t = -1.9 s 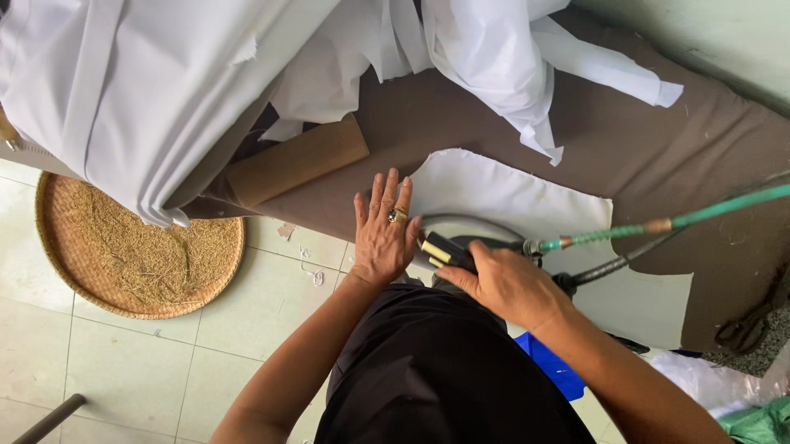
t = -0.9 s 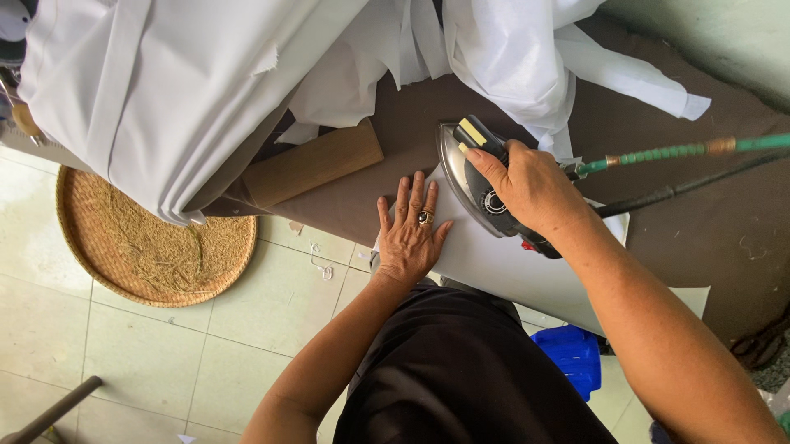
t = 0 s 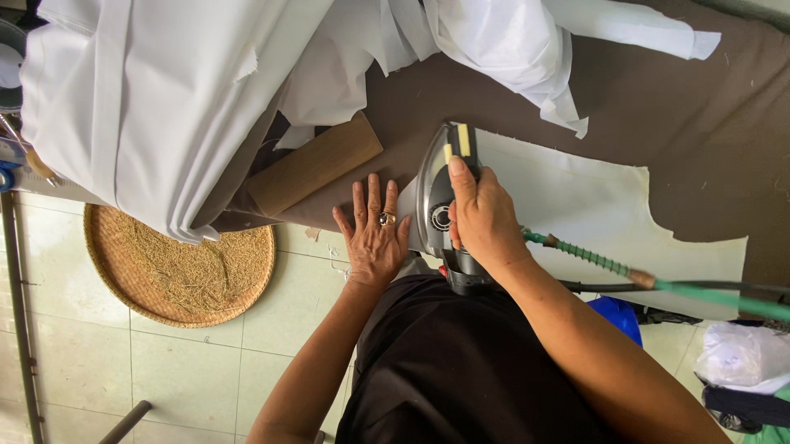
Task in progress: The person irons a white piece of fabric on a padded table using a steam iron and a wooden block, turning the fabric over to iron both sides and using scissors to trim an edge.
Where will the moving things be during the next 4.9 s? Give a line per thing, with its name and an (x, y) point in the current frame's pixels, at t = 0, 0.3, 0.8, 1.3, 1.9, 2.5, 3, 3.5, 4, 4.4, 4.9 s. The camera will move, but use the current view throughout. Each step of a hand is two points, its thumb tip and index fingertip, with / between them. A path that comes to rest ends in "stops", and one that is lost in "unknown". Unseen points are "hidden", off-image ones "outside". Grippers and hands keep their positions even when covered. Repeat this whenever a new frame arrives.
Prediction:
steam iron with black handle: (454, 203) (456, 207) (523, 190) (580, 203) (588, 203) (588, 203) (593, 205) (620, 219) (650, 213) (684, 213) (683, 231)
wooden block: (315, 165) (315, 165) (315, 165) (315, 165) (324, 157) (446, 175) (461, 147) (493, 154) (523, 155) (535, 157) (543, 161)
cut white fabric panel: (555, 212) (561, 214) (580, 233) (493, 224) stops
left hand: (409, 220)/(393, 183) (426, 214)/(416, 177) (476, 172)/(471, 129) (481, 174)/(474, 133) (355, 179)/(348, 141) (457, 202)/(481, 173) (467, 175)/(501, 142) (503, 186)/(532, 153) (532, 188)/(560, 155) (540, 190)/(572, 157) (545, 193)/(579, 162)
right hand: (455, 158)/(454, 194) (440, 167)/(461, 194) (532, 143)/(535, 177) (595, 155)/(587, 197) (611, 154)/(601, 192) (612, 152)/(599, 190) (603, 155)/(596, 191) (638, 179)/(625, 210) (679, 167)/(658, 199) (722, 164)/(685, 208) (720, 185)/(680, 224)

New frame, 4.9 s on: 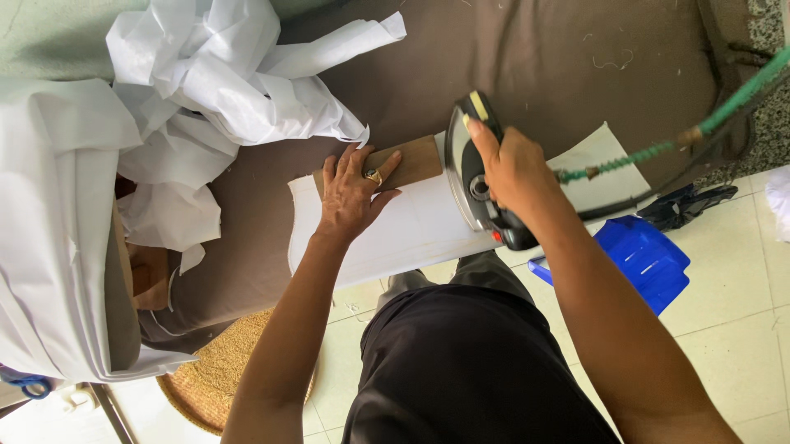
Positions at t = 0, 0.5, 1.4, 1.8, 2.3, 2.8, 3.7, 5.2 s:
steam iron with black handle: (484, 170) (537, 218) (548, 218) (575, 185) (620, 155) (501, 180) (374, 166) (567, 112)
wooden block: (379, 169) (416, 152) (445, 136) (426, 135) (458, 217) (338, 211) (281, 214) (431, 150)
left hand: (396, 191)/(400, 155) (432, 177)/(439, 138) (461, 161)/(466, 120) (440, 159)/(443, 117) (469, 238)/(480, 206) (365, 223)/(345, 192) (310, 232)/(281, 190) (451, 171)/(438, 124)
right hand: (467, 123)/(491, 161) (520, 182)/(546, 219) (535, 199)/(555, 213) (559, 158)/(585, 177) (599, 148)/(632, 157) (479, 196)/(504, 182) (362, 177)/(398, 163) (563, 95)/(602, 122)

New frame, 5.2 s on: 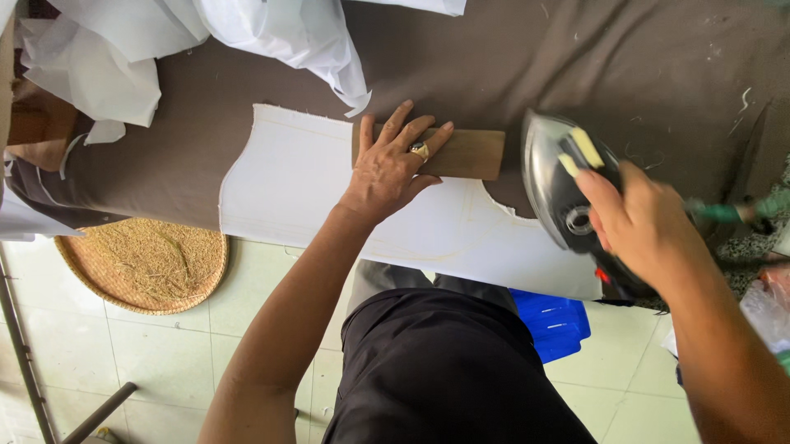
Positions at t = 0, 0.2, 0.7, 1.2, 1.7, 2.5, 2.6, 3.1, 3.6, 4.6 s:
steam iron with black handle: (578, 197) (559, 267) (486, 259) (558, 245) (601, 239) (677, 112) (671, 107) (646, 117) stops
wooden block: (428, 152) (431, 147) (451, 122) (418, 244) (466, 241) (578, 227) (578, 228) (406, 202) (243, 148) (182, 141)
cut white fabric panel: (413, 220) (413, 220) (413, 220) (413, 220) (413, 220) (413, 220) (413, 220) (413, 220) (390, 200) (401, 203)
left hand: (438, 180)/(449, 127) (442, 176)/(453, 121) (465, 153)/(473, 96) (421, 268)/(443, 233) (468, 266)/(491, 230) (577, 252)/(602, 207) (579, 254)/(602, 209) (418, 225)/(425, 179) (272, 167)/(247, 114) (270, 257)/(302, 242)
right hand: (584, 175)/(602, 220) (581, 261)/(588, 288) (452, 273)/(481, 273) (535, 243)/(564, 242) (581, 228)/(607, 229) (668, 131)/(685, 138) (665, 127)/(684, 133) (640, 231)/(644, 218) (541, 283)/(544, 278) (562, 313)/(568, 314)

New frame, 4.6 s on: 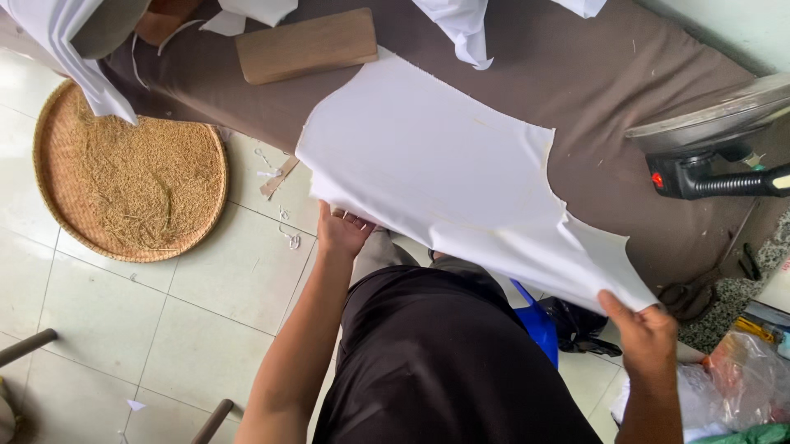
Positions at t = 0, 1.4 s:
cut white fabric panel: (463, 179) (502, 159)
left hand: (321, 198)/(349, 195) (283, 189)/(304, 167)
right hand: (603, 298)/(604, 303) (538, 111)/(523, 74)

